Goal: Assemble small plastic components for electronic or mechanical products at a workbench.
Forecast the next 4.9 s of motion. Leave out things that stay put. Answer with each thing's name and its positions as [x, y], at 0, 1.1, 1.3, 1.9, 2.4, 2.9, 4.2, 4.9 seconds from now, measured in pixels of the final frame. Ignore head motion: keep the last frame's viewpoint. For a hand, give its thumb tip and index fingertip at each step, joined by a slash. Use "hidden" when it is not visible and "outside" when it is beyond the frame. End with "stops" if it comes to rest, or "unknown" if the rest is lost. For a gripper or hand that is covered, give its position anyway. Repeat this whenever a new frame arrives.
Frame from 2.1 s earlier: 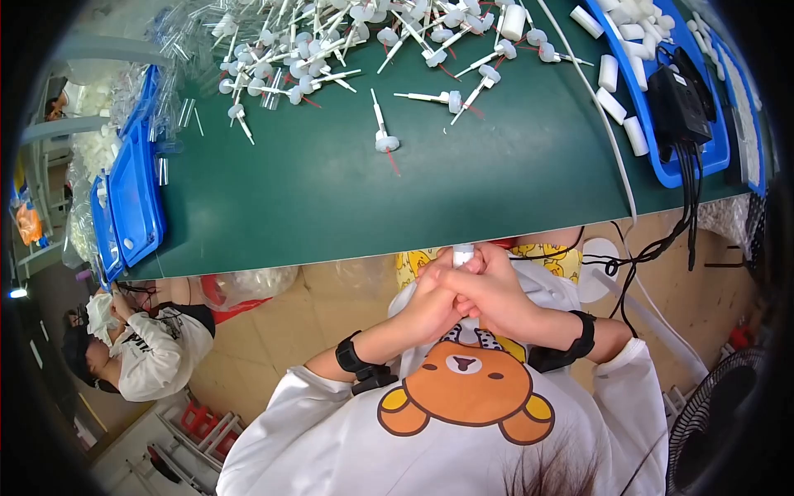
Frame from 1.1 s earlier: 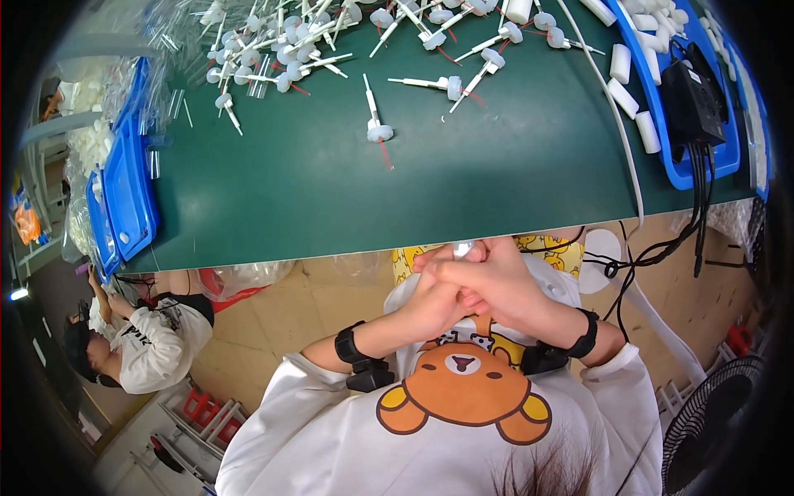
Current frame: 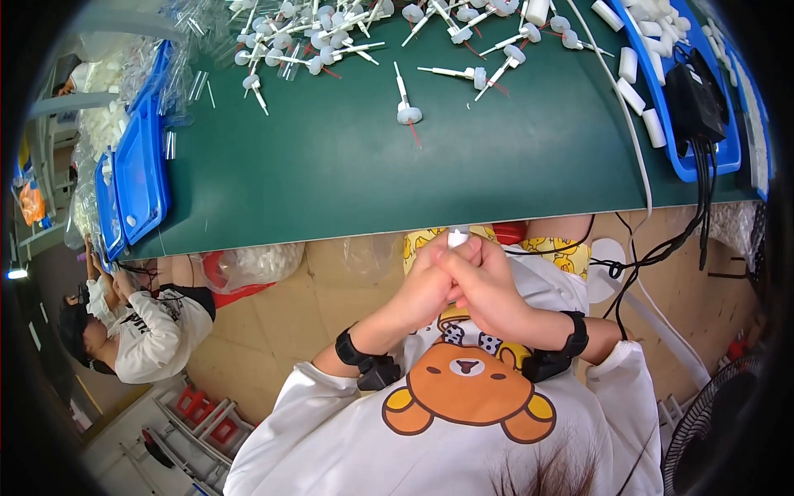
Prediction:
white cylindrical cap assembly: [458, 238] [460, 252] [462, 246] [462, 234] [455, 277] [456, 358] [457, 269] [461, 244]
left hand: [472, 232]/[471, 260] [479, 247]/[479, 273] [475, 237]/[480, 252] [478, 235]/[490, 238] [460, 281]/[463, 297] [447, 334]/[458, 368] [471, 267]/[476, 283] [499, 253]/[476, 255]
right hand: [440, 248]/[439, 251] [440, 262]/[444, 259] [450, 258]/[444, 243] [453, 247]/[443, 246] [455, 313]/[443, 267] [469, 338]/[421, 329] [470, 281]/[452, 260] [445, 264]/[467, 247]

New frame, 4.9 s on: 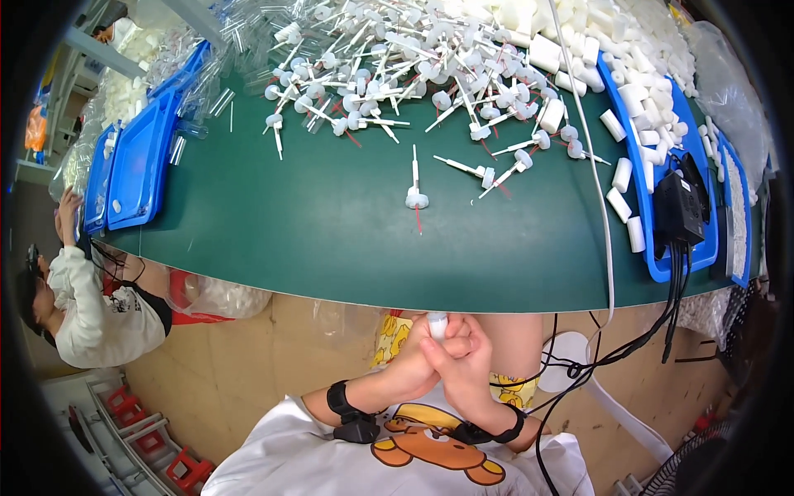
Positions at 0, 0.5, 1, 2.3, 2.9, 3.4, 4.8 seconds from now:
left hand: [471, 338]/[449, 337] [475, 346]/[451, 344] [471, 345]/[464, 345] [386, 284]/[393, 282] [463, 292]/[466, 294] [480, 334]/[479, 330] [484, 296]/[483, 297]
right hand: [419, 341]/[442, 329] [425, 338]/[443, 331] [423, 337]/[442, 321] [406, 391]/[408, 371] [387, 413]/[365, 402] [393, 403]/[374, 391] [390, 418]/[368, 402]

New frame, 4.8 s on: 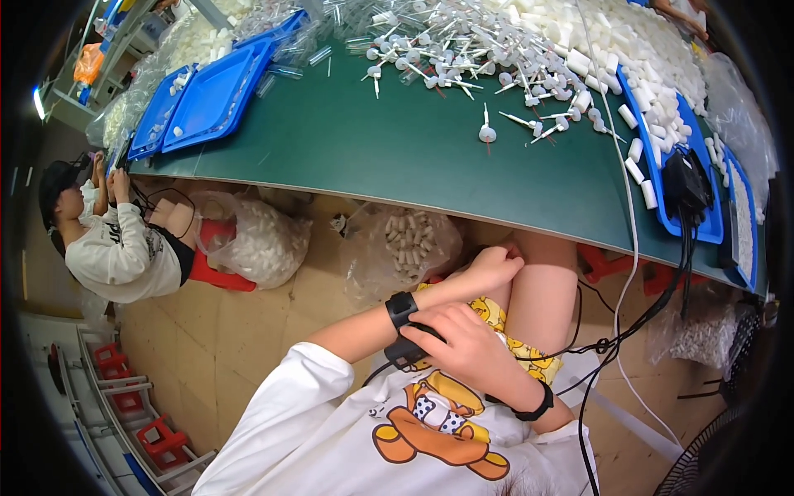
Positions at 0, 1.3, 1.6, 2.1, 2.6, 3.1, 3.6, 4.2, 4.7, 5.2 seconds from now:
left hand: [521, 262]/[519, 265] [508, 343]/[508, 341] [509, 345]/[509, 343] [511, 345]/[510, 340] [516, 350]/[512, 345] [518, 360]/[514, 354] [523, 367]/[517, 361] [530, 373]/[523, 369] [526, 324]/[533, 328] [524, 339]/[526, 333]
right hand: [430, 353]/[414, 325] [428, 336]/[438, 345] [427, 333]/[438, 341] [448, 304]/[452, 309] [432, 326]/[438, 333] [432, 336]/[439, 336] [434, 339]/[439, 341] [437, 332]/[444, 308] [469, 326]/[475, 277] [419, 337]/[423, 311]

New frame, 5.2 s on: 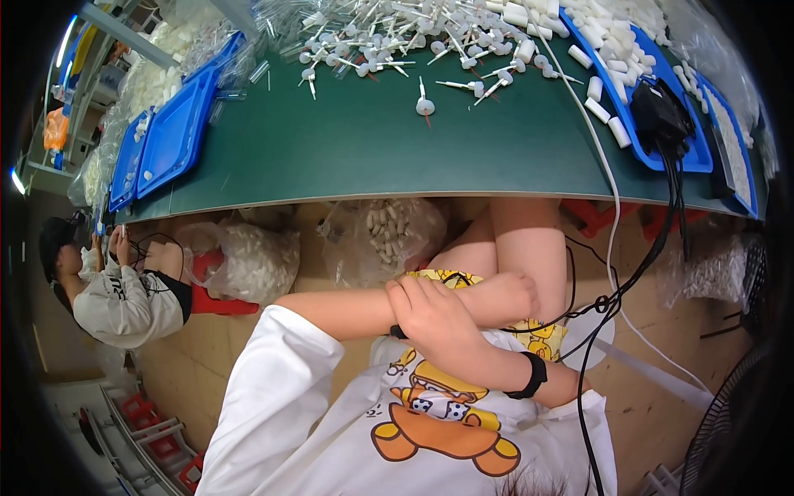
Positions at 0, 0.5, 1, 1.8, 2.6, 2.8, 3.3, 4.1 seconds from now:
left hand: [519, 309]/[520, 303] [523, 284]/[521, 282] [523, 285]/[524, 282] [516, 305]/[516, 298] [503, 257]/[509, 249] [443, 185]/[447, 172] [408, 153]/[410, 139] [416, 166]/[414, 139]
right hand: [404, 326]/[401, 300] [407, 324]/[406, 253] [406, 308]/[393, 280] [399, 317]/[391, 305] [534, 263]/[558, 219] [541, 218]/[549, 205] [516, 176]/[521, 144] [517, 178]/[516, 147]

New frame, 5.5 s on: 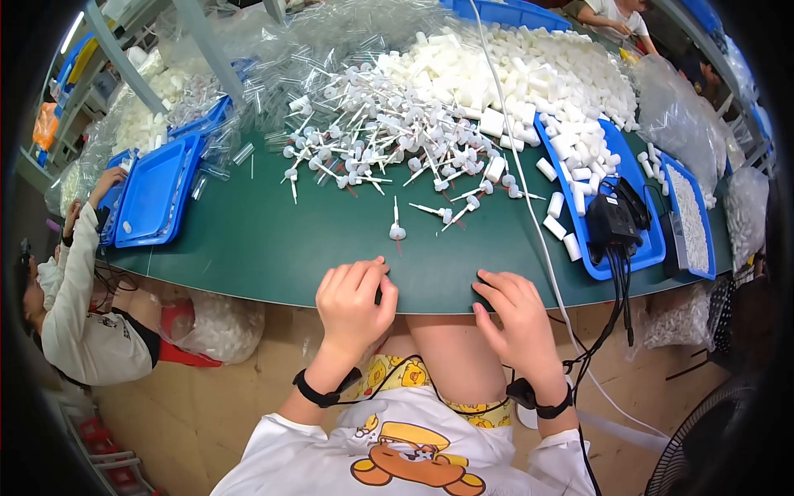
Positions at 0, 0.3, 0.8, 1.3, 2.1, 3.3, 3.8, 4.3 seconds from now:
white applicator stem with grey head: [468, 208] [468, 208] [476, 214] [492, 231] [489, 280] [564, 264] [561, 263] [547, 266]
left hand: [377, 277]/[382, 267] [399, 259]/[391, 271] [416, 266]/[403, 281] [416, 270]/[403, 280] [479, 288]/[483, 270] [476, 295]/[480, 282] stops
right hand: [483, 305]/[483, 285] [476, 270]/[483, 252] [455, 252]/[462, 231] [500, 278]/[510, 243] [502, 306]/[507, 282] [572, 263]/[569, 258] [572, 260]/[569, 257] [562, 260]/[558, 262]

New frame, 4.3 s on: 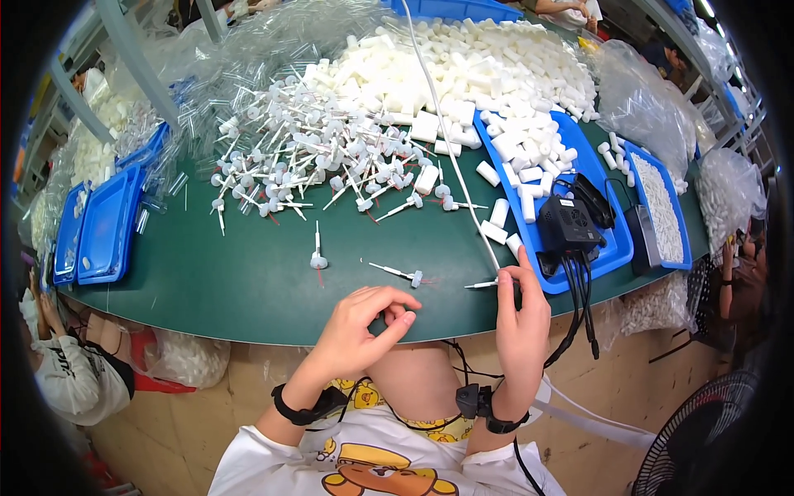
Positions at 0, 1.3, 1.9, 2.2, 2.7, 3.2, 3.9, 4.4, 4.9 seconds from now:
white applicator stem with grey head: [491, 284] [474, 281] [464, 291] [454, 286] [463, 269] [462, 242] [493, 332] [445, 393] [476, 400]
white cylindrical cap: [499, 212] [499, 212] [499, 212] [499, 212] [499, 212] [500, 204] [469, 259] [403, 329] [415, 361]
white cable: [494, 258] [491, 250] [477, 243] [462, 252] [486, 238] [495, 270] stops
left hand: [405, 319]/[413, 308] [409, 318]/[411, 312] [410, 316]/[410, 312] [409, 316]/[410, 312] [410, 314]/[409, 312] [411, 314]/[410, 312] [391, 302]/[397, 290] [403, 332]/[400, 313] [412, 371]/[410, 329]
right hand: [507, 277]/[506, 277] [476, 281]/[482, 279] [470, 289]/[473, 281] [465, 285]/[468, 275] [478, 264]/[478, 262] [472, 228]/[482, 232] [517, 313]/[485, 309] [450, 389]/[438, 366] [486, 416]/[482, 369]

